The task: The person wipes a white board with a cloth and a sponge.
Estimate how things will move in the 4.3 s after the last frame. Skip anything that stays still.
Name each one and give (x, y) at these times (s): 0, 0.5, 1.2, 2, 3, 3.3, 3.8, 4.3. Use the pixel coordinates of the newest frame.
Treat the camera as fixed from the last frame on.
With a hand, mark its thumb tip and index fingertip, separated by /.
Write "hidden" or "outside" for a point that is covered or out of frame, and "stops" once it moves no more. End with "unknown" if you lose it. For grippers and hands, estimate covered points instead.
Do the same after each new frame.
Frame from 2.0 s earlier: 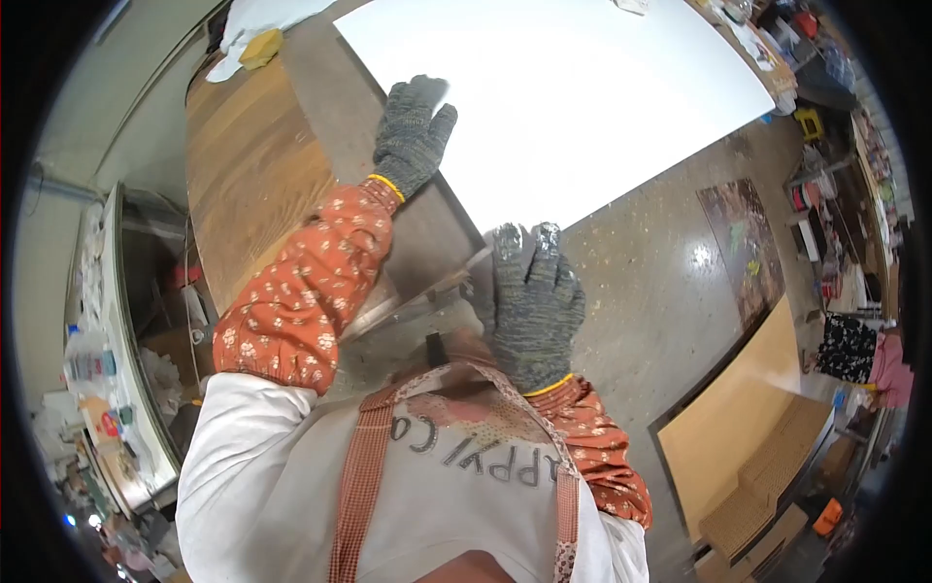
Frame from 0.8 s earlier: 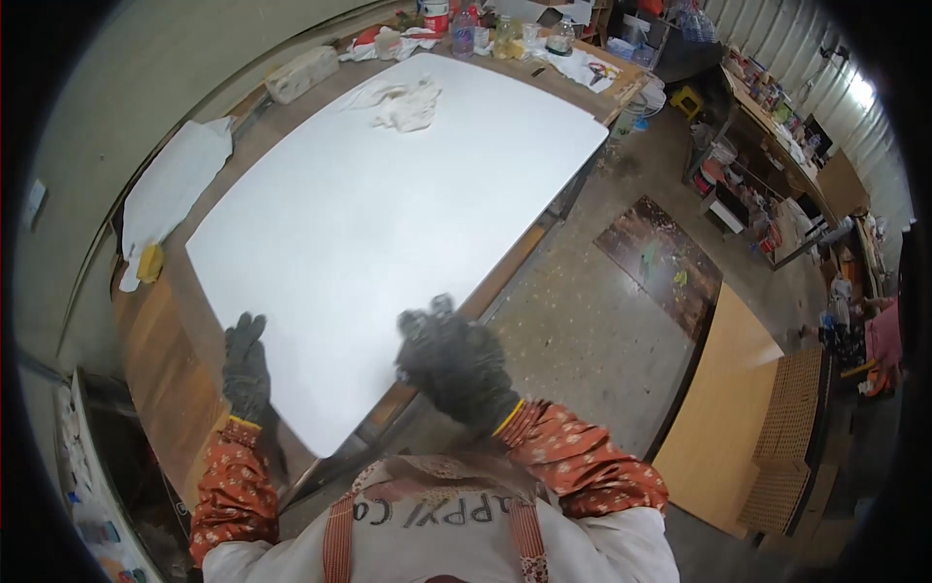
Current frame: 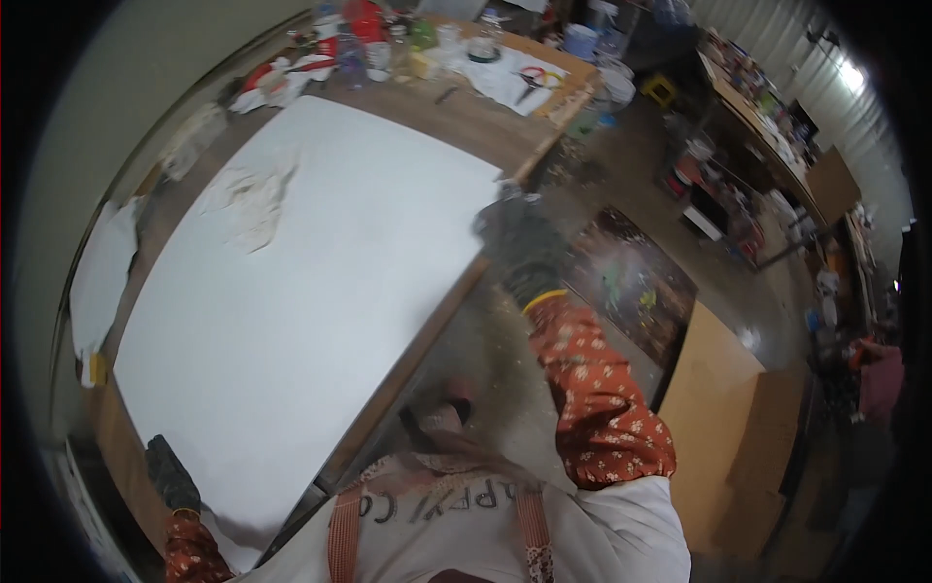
large white board: (284, 299) (333, 243) (292, 267) (280, 242) (283, 293) (275, 281) (293, 288) (282, 313)
dark sanding sponge: (492, 222) (491, 223) (467, 200) (441, 174) (269, 141) (314, 126) (462, 208) (442, 234)
left hand: (167, 452)/(161, 434) (286, 249)/(279, 218) (251, 241)/(219, 229) (301, 213)/(284, 212) (431, 349)/(406, 376) (399, 406)/(374, 424) (280, 495)/(260, 505) (419, 481)/(404, 502)
right hand: (482, 223)/(496, 203) (483, 236)/(498, 200) (603, 265)/(607, 245) (454, 192)/(418, 162) (264, 136)/(257, 135) (309, 122)/(308, 128) (466, 222)/(440, 201) (480, 261)/(432, 224)

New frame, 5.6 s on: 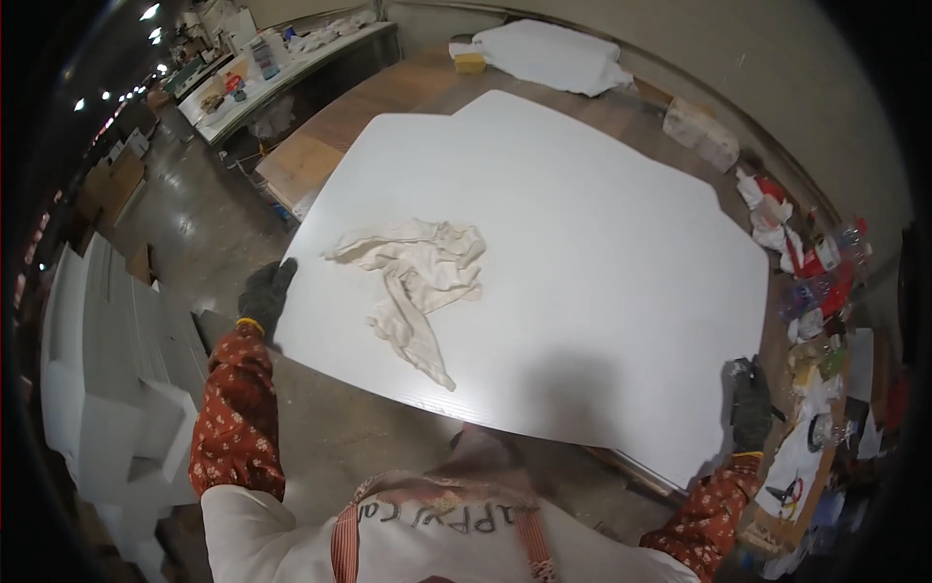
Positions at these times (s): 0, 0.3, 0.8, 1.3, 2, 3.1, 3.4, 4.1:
large white board: (532, 262) (570, 323) (568, 344) (563, 233) (536, 304) (509, 315) (509, 323) (512, 302)
dark sanding sponge: (732, 391) (727, 427) (678, 549) (471, 480) (499, 443) (390, 364) (389, 377) (317, 330)
left hand: (289, 264)/(284, 270) (288, 259)/(292, 247) (352, 217)/(369, 200) (361, 197)/(374, 209) (390, 247)/(406, 249) (387, 258)/(408, 256) stops
right hand: (744, 370)/(744, 360) (741, 413)/(748, 401) (681, 556)/(707, 548) (473, 481)/(498, 480) (488, 431)/(516, 447) (383, 354)/(411, 368) (383, 371)/(404, 383) (315, 331)/(330, 323)

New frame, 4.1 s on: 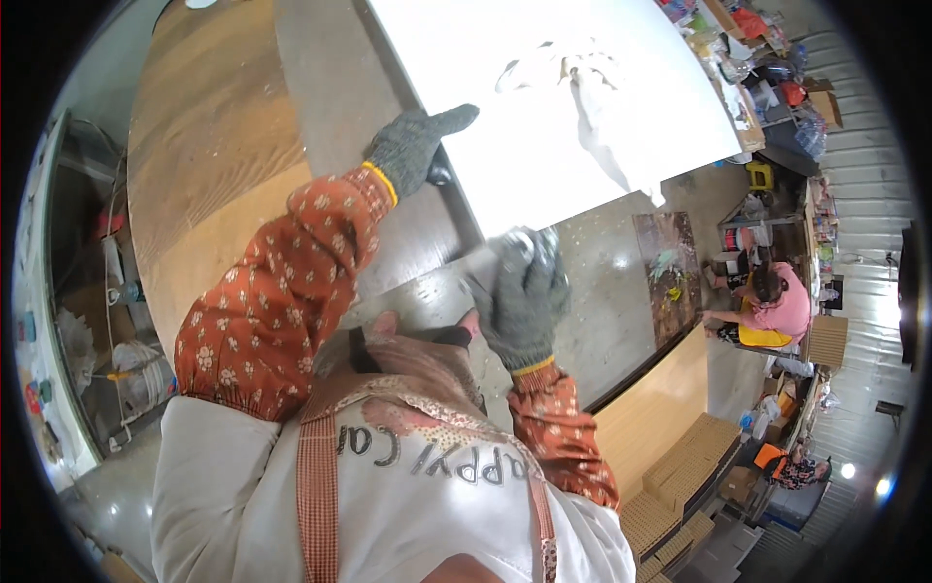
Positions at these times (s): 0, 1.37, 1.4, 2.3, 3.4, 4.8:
large white board: (561, 87) (542, 68) stops
crumpled white cloth: (582, 95) (603, 74) (600, 72) hidden (610, 74) (632, 76)
dark sanding sponge: (492, 265) (675, 151) (654, 153) (659, 155) (660, 123) (683, 149)
left hand: (462, 124)/(462, 116) (564, 92)/(573, 68) (557, 89)/(569, 67) unknown
right hand: (477, 277)/(511, 231) (666, 154)/(676, 142) (652, 154)/(661, 140) (650, 174)/(659, 150) (649, 139)/(659, 113) (695, 169)/(686, 154)

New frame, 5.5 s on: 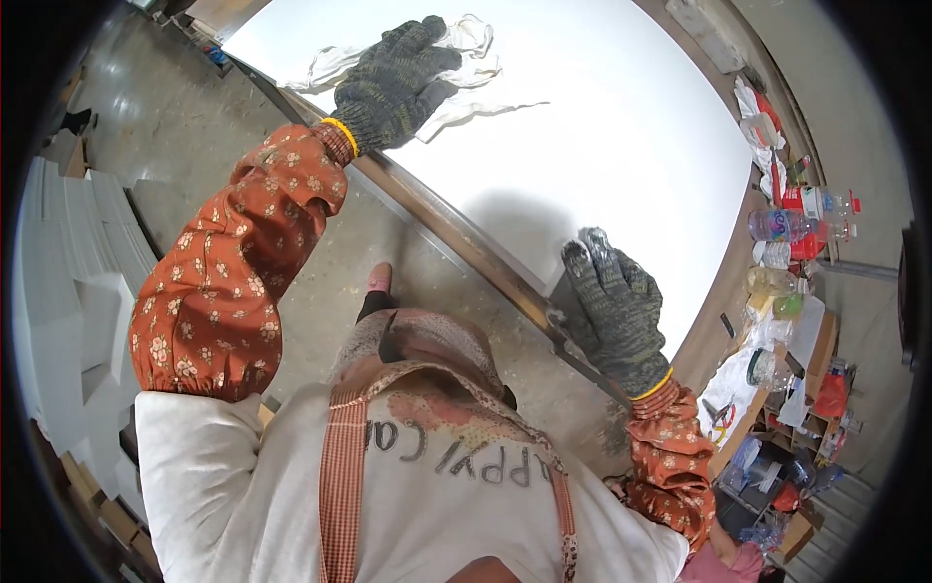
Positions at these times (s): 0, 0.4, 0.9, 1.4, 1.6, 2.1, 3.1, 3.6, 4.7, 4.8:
crumpled white cloth: (444, 73) (447, 76) (461, 80) (455, 70) (460, 82) (489, 106) (622, 328) (595, 176) (649, 220) (643, 215)
dark sanding sponge: (571, 299) (515, 245) (526, 254) (592, 307) (622, 330) (646, 364) (669, 419) (666, 350) (731, 174) (719, 222)
left hand: (442, 85)/(450, 55) (431, 78)/(443, 51) (454, 82)/(460, 39) (443, 70)/(444, 29) (443, 80)/(455, 40) (467, 105)/(488, 70) (601, 313)/(648, 313) (579, 176)/(606, 149) (627, 227)/(654, 202) (622, 226)/(654, 201)
right hand: (559, 302)/(576, 252) (511, 245)/(523, 201) (503, 265)/(528, 234) (581, 316)/(611, 307) (598, 329)/(645, 316) (620, 347)/(637, 340) (666, 413)/(686, 421) (653, 345)/(684, 333) (731, 173)/(732, 172) (713, 223)/(716, 218)

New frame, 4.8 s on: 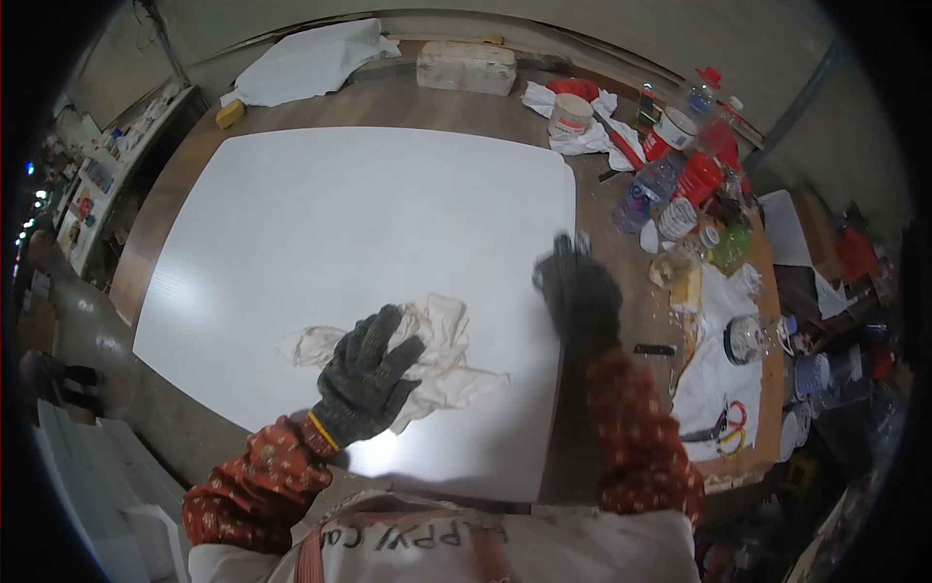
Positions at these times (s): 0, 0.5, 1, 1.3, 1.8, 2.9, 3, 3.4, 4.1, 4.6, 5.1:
crumpled white cloth: (419, 357) (418, 358) (413, 359) (420, 357) (410, 338) (274, 500) (277, 490) (297, 508) (160, 393) (154, 360) (342, 457)
dark sanding sponge: (553, 270) (549, 252) (538, 192) (511, 450) (375, 477) (291, 514) (262, 503) (139, 359) (447, 487) (554, 477) (606, 412)
left hand: (409, 379)/(418, 339) (413, 383)/(421, 343) (401, 379)/(410, 341) (415, 371)/(424, 334) (409, 357)/(412, 318) (279, 520)/(279, 515) (280, 509)/(280, 504) (300, 527)/(297, 519) (169, 398)/(158, 372) (183, 367)/(166, 349) (367, 482)/(340, 442)
right hand: (544, 278)/(549, 268) (547, 257)/(554, 248) (539, 194)/(545, 189) (521, 454)/(533, 430) (408, 476)/(400, 459) (368, 490)/(346, 477) (340, 486)/(312, 470) (139, 370)/(131, 349) (503, 459)/(528, 419) (609, 440)/(623, 418) (631, 380)/(630, 363)

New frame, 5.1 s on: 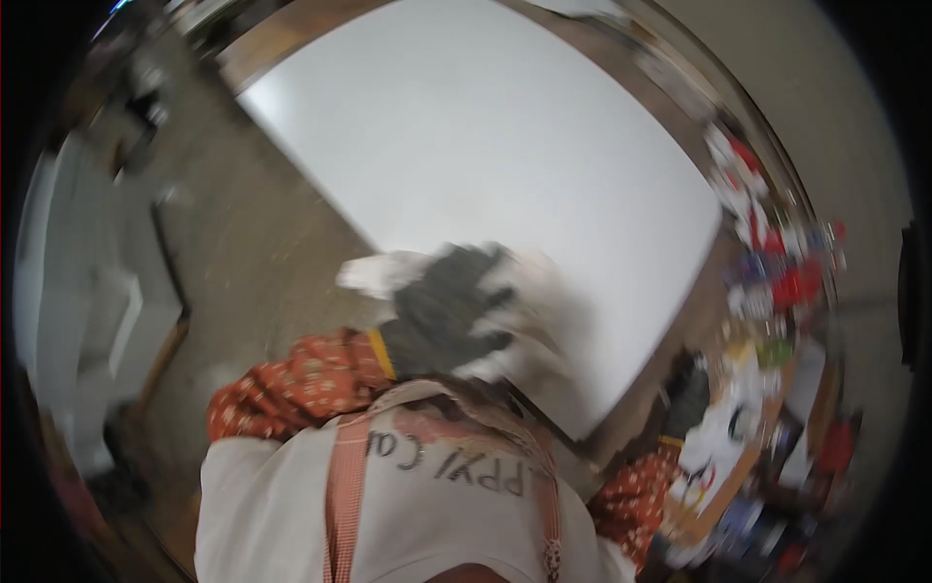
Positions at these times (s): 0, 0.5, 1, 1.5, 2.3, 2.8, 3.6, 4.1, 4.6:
crumpled white cloth: (488, 299) (454, 242) (468, 237) (268, 244) (250, 265) (250, 266) (449, 236) (371, 171) (320, 141)
small clear bottle of yellowish liquid: (747, 314) (747, 314) (734, 323) (740, 256) (445, 145) (399, 101) (554, 203) (623, 249) (625, 249)
left hand: (496, 333)/(499, 284) (434, 253)/(448, 220) (468, 269)/(465, 218) (256, 240)/(266, 213) (271, 272)/(261, 251) (271, 278)/(259, 255) (438, 259)/(441, 221) (357, 197)/(377, 166) (308, 171)/(326, 137)
right hand: (687, 365)/(690, 353) (702, 395)/(716, 385) (735, 303)/(764, 300) (768, 247)/(788, 249) (482, 163)/(449, 115) (427, 114)/(406, 78) (528, 237)/(568, 172) (602, 244)/(656, 236) (592, 248)/(654, 235)

